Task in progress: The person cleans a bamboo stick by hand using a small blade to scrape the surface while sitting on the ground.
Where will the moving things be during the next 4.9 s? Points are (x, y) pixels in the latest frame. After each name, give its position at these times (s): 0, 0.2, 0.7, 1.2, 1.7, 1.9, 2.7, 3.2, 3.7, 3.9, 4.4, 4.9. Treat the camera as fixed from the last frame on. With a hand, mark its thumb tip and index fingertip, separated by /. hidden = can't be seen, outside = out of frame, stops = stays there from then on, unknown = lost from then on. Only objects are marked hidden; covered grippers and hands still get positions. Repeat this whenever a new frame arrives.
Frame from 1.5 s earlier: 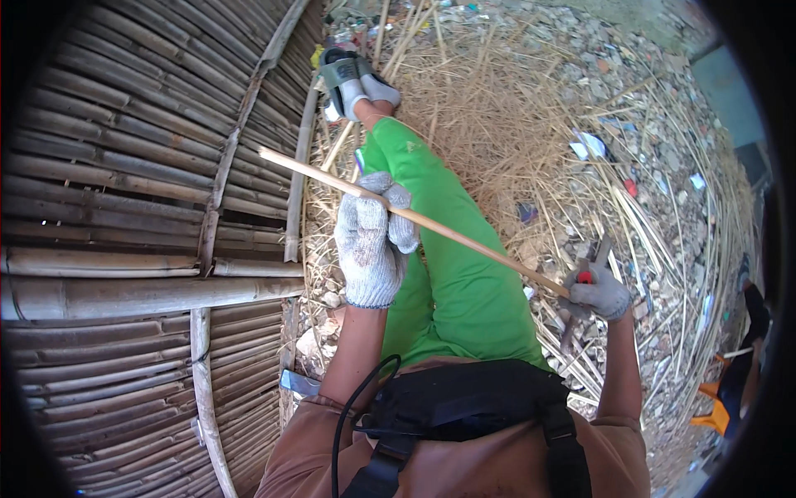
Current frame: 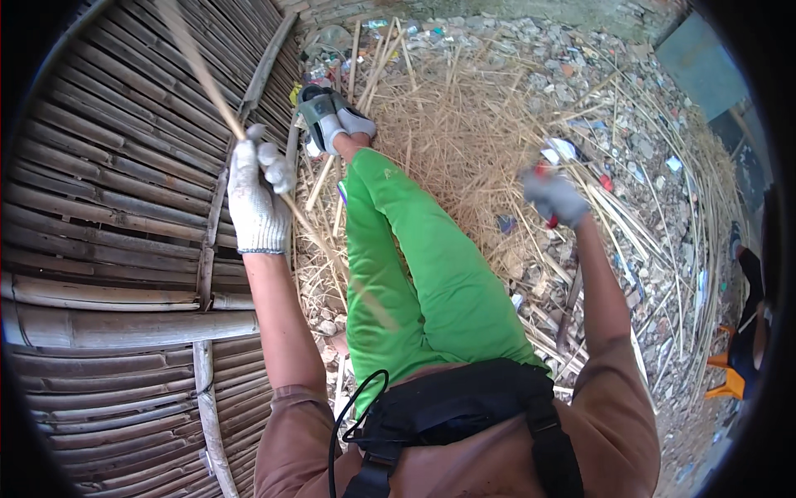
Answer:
thin bamboo stick: (271, 178) (376, 184) (431, 266) (422, 274) (430, 253) (417, 274) (326, 367) (423, 234) (408, 274) (387, 289) (314, 277) (413, 256)
small red-handled knife: (542, 174) (546, 249) (458, 237) (452, 243) (455, 244) (455, 239) (462, 227) (455, 236) (451, 241) (449, 240) (460, 237) (453, 240)
left hand: (251, 145)/(268, 133) (366, 215)/(373, 211) (425, 283)/(428, 291) (385, 353)/(393, 363) (411, 285)/(404, 286) (397, 309)/(389, 311) (278, 439)/(276, 439) (371, 317)/(364, 321) (356, 331)/(350, 337) (321, 366)/(317, 370) (276, 382)/(274, 382) (388, 284)/(377, 289)
right hand: (531, 193)/(530, 200) (533, 255)/(542, 259) (449, 238)/(470, 247) (442, 243)/(466, 257) (442, 243)/(463, 256) (445, 239)/(466, 253) (456, 232)/(471, 242) (444, 237)/(459, 243) (437, 240)/(460, 257) (437, 241)/(459, 256) (450, 239)/(463, 249) (441, 239)/(460, 255)

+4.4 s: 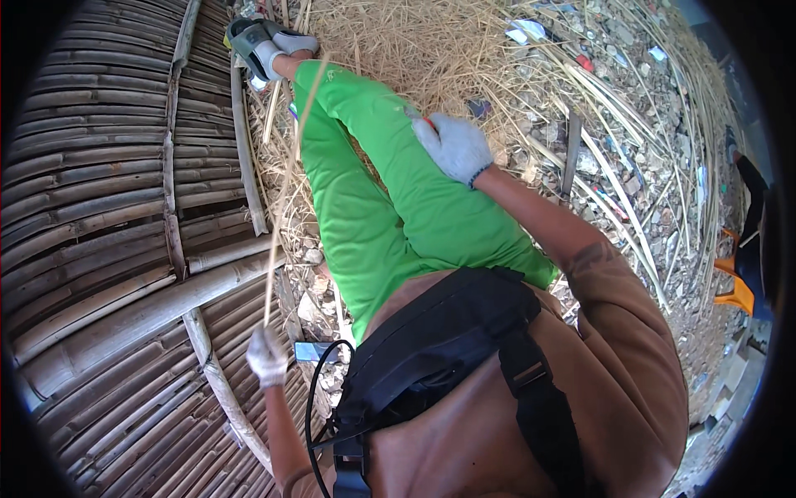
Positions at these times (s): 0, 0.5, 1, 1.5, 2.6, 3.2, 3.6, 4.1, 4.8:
thin bamboo stick: (282, 205) (376, 153) (354, 204) (268, 235) (364, 201) (329, 172) (371, 168) (349, 234) (370, 175)
left hand: (270, 328)/(269, 328) (355, 190)/(344, 198) (307, 308)/(302, 306) (297, 379)/(292, 376) (319, 311)/(311, 305) (324, 311)/(316, 304) (343, 222)/(335, 221) (304, 352)/(295, 342) (339, 249)/(334, 248)

